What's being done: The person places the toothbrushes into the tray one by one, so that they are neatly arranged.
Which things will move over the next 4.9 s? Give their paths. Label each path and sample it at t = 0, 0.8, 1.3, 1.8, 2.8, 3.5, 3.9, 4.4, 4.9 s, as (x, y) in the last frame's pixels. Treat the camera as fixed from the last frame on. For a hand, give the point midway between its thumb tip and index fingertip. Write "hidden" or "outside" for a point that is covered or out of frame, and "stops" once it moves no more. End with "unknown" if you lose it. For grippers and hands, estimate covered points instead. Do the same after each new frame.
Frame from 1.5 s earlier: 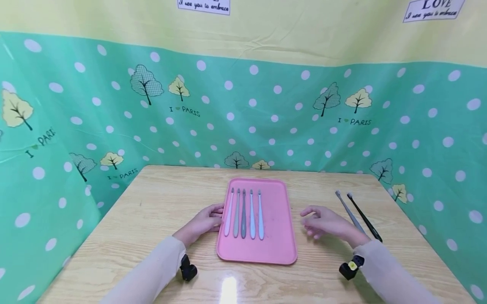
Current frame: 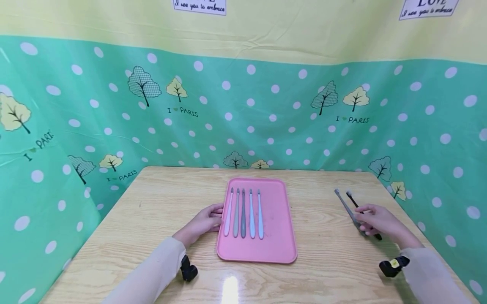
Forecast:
gray toothbrush: (350, 213) (350, 213) (349, 213) (349, 213) (338, 211) (326, 208) (316, 207) (301, 210) (288, 211)
right hand: (355, 215) (356, 222) (354, 223) (353, 223) (341, 222) (327, 219) (318, 218) (302, 220) (288, 222)

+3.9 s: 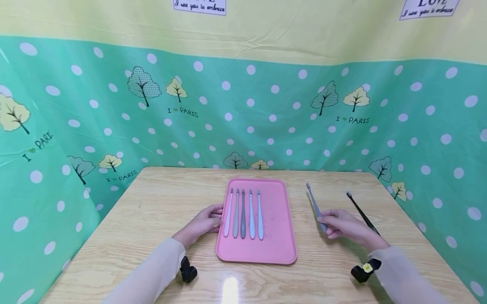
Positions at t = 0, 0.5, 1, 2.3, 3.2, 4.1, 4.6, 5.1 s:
gray toothbrush: (317, 208) (302, 210) (288, 211) (272, 214) stops
right hand: (318, 219) (302, 221) (288, 222) (270, 224) (267, 224) stops

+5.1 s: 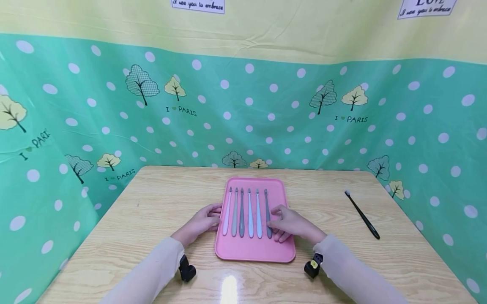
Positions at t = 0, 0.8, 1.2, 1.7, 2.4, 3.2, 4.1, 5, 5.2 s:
right hand: (267, 219) (284, 215) (298, 214) (317, 218) (337, 217) (358, 215) (369, 221) (367, 225) (365, 225)

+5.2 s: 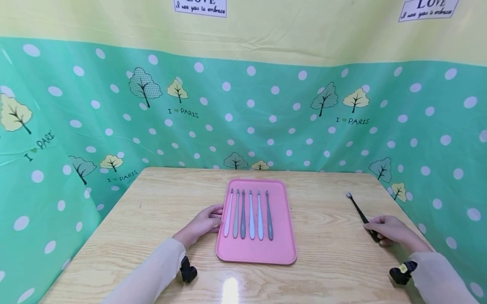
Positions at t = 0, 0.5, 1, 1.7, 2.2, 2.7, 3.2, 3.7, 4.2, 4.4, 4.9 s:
black toothbrush: (362, 217) (356, 213) (344, 211) (325, 211) (311, 212) (298, 214) (288, 215) (283, 215) stops
right hand: (367, 227) (358, 224) (346, 222) (326, 221) (313, 222) (299, 225) (288, 226) (282, 226) (279, 226) stops

